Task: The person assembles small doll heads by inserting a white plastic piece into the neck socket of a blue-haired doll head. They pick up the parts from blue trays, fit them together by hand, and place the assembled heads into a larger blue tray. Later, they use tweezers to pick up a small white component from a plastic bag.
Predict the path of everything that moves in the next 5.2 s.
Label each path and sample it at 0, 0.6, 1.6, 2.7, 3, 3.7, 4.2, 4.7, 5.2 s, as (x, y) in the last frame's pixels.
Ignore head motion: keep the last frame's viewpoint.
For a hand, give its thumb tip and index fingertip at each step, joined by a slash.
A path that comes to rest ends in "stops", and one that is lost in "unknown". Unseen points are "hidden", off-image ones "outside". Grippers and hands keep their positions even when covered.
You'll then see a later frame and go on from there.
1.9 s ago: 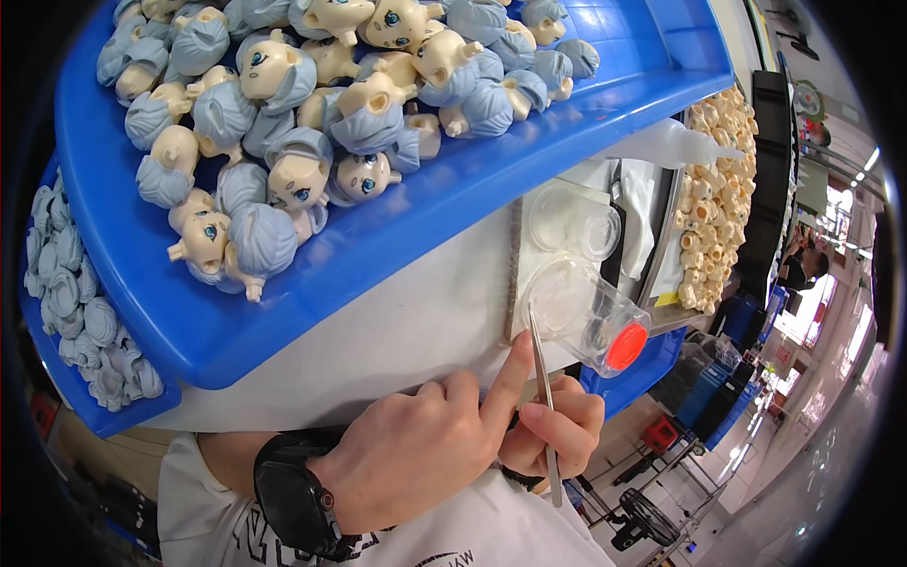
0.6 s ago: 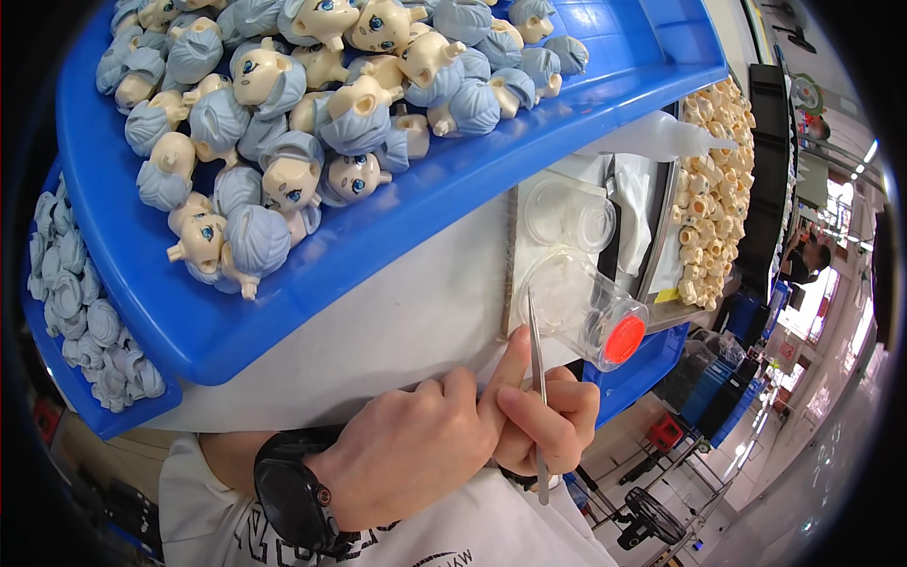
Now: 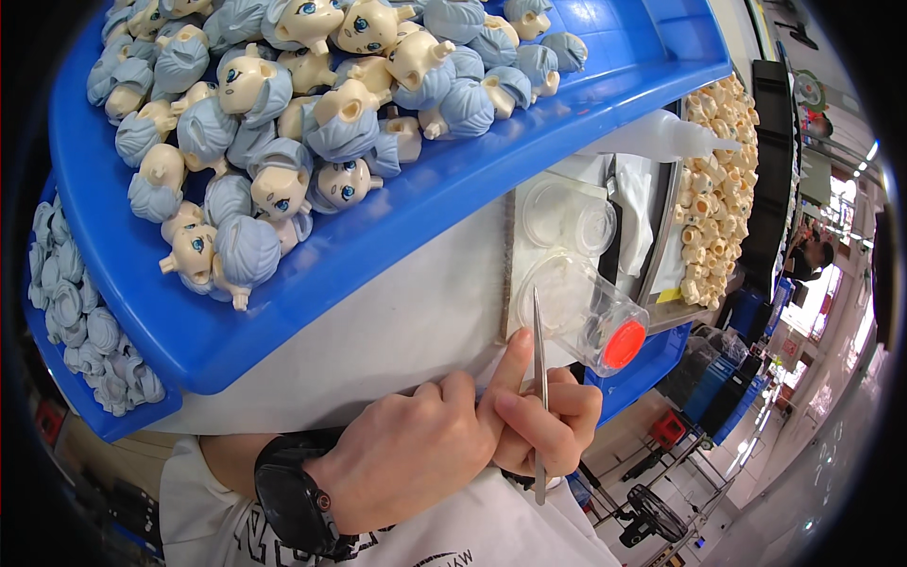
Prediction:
metal tweezers: (541, 393) (538, 401) (653, 326) (651, 316) stops
left hand: (452, 431)/(446, 419) (469, 422)/(506, 349) (455, 439)/(482, 370) (440, 415)/(497, 347) (444, 416)/(501, 343) (441, 412)/(500, 345) (453, 432)/(482, 354) (444, 417)/(496, 348) (451, 412)/(504, 342)
right hand: (491, 391)/(496, 399) (488, 405)/(498, 416) (669, 334)/(666, 324) (655, 326)/(657, 312) (650, 319)/(655, 307) (653, 323)/(652, 319) (660, 326)/(656, 323) (666, 332)/(666, 328) (653, 323)/(656, 317)

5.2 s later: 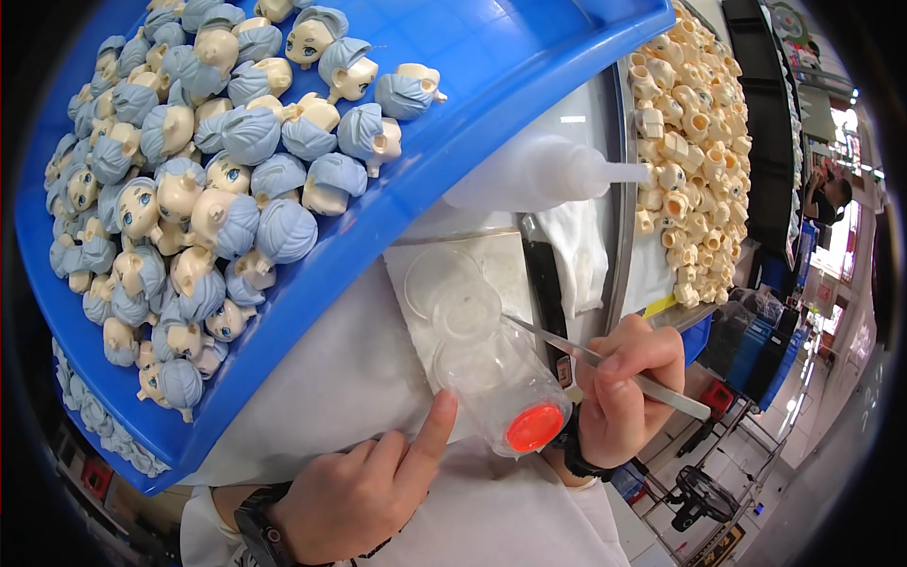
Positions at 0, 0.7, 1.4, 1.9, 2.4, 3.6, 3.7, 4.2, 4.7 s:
metal tweezers: (609, 366) (640, 409) (576, 463) (508, 519) (503, 476) (501, 458) (498, 458) (525, 470) (533, 478)
left hand: (413, 463)/(446, 401) (412, 462)/(438, 390) (412, 461)/(441, 394) (414, 458)/(448, 408) (429, 462)/(456, 407) stops
right hand: (608, 373)/(614, 364) (663, 435)/(654, 414) (551, 472)/(586, 463) (481, 514)/(503, 526) (473, 474)/(470, 481) (487, 445)/(468, 444) (483, 442)/(470, 445) (502, 458)/(485, 463) (501, 466)/(492, 477)

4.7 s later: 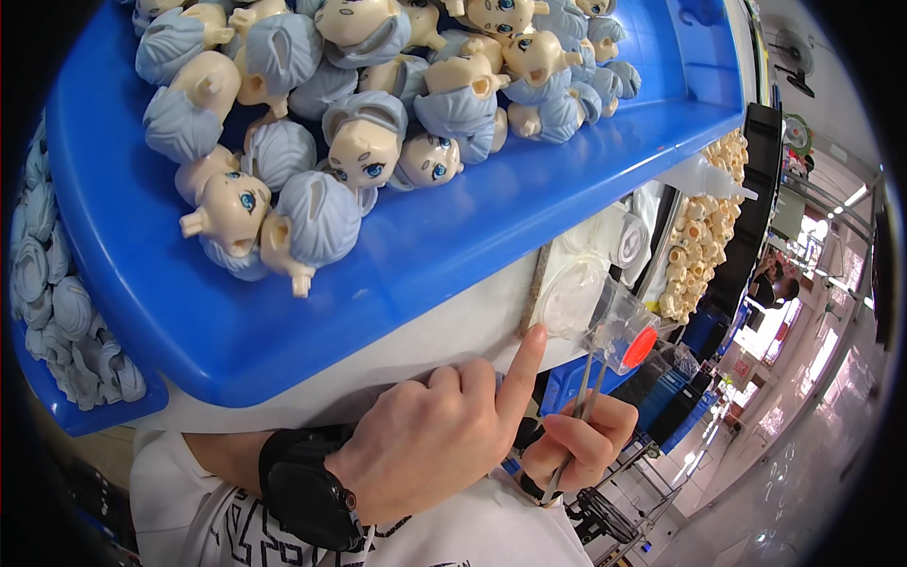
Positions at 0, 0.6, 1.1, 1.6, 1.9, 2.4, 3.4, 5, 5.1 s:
right hand: (531, 417)/(546, 419) (558, 422)/(554, 422) (560, 420)/(555, 423) (559, 426)/(559, 426) (555, 419)/(552, 420) (557, 425)/(556, 425) (564, 428)/(560, 430) (538, 412)/(557, 419) (531, 414)/(547, 416)

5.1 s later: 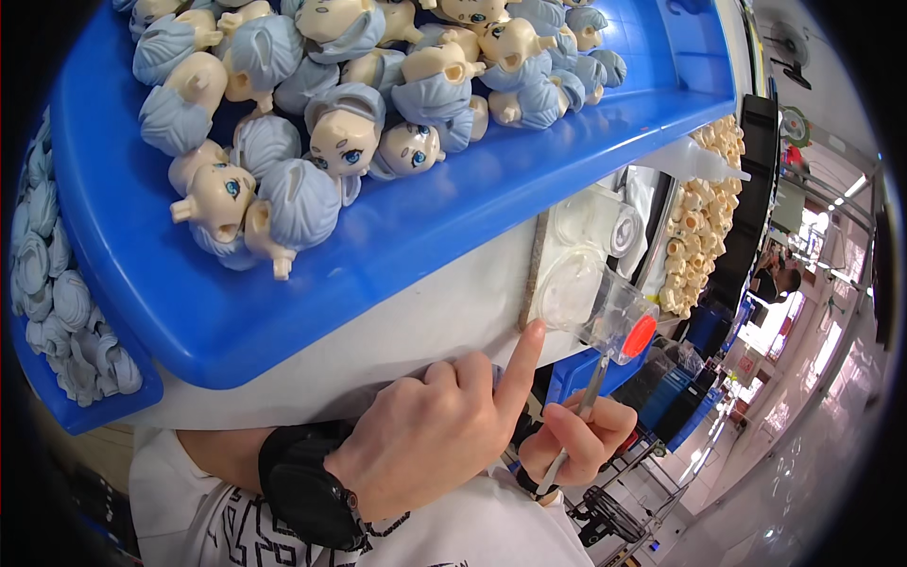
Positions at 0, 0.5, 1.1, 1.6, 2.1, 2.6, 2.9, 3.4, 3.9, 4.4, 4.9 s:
right hand: (531, 411)/(546, 412) (531, 410)/(541, 407) (535, 415)/(543, 418) (533, 415)/(543, 418) (534, 423)/(544, 423) (537, 419)/(546, 418) (540, 425)/(552, 429) (537, 421)/(548, 422) (535, 415)/(545, 415) (532, 420)/(547, 419) (551, 439)/(601, 427)

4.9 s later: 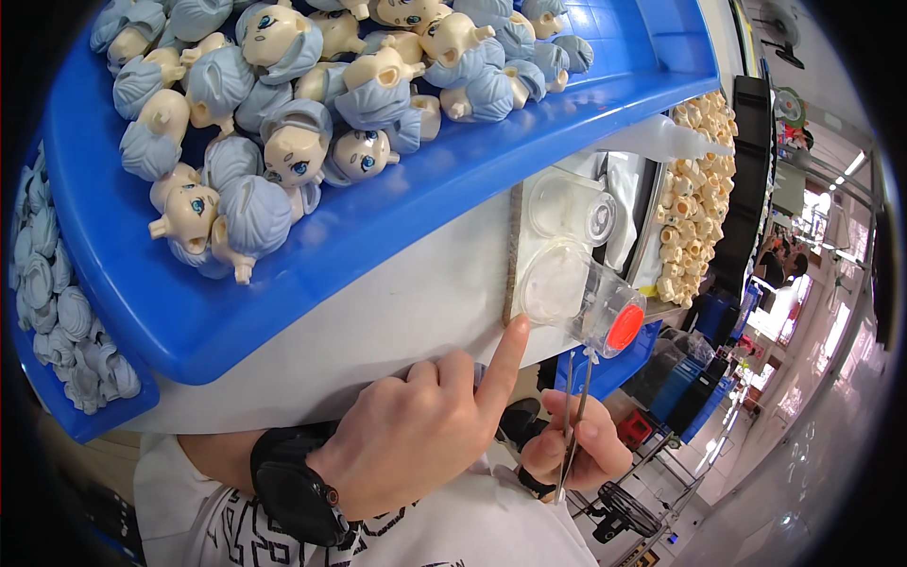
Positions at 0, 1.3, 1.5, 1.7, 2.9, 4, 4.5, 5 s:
metal tweezers: (572, 422) (591, 426) (583, 428) (583, 427) (579, 425) (602, 426) (602, 429) (730, 390)
right hand: (541, 437)/(592, 424) (568, 438)/(593, 431) (550, 424)/(597, 435) (555, 432)/(589, 433) (556, 428)/(567, 429) (591, 435)/(609, 412) (586, 425)/(608, 411) (719, 429)/(730, 391)

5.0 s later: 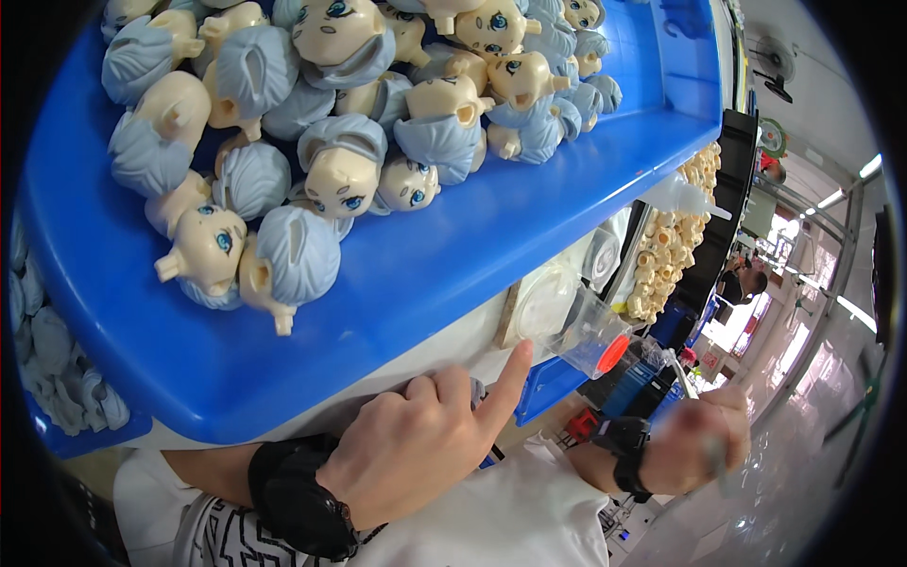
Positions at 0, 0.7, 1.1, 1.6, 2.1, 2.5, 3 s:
metal tweezers: (697, 411) (704, 358) (696, 356) (696, 363) (699, 374) (692, 381) (699, 368)
right hand: (687, 443)/(696, 412) (677, 371)/(668, 340) (652, 370)/(658, 342) (649, 376)/(658, 343) (649, 376)/(662, 352) (633, 378)/(655, 355) (651, 377)/(663, 347)

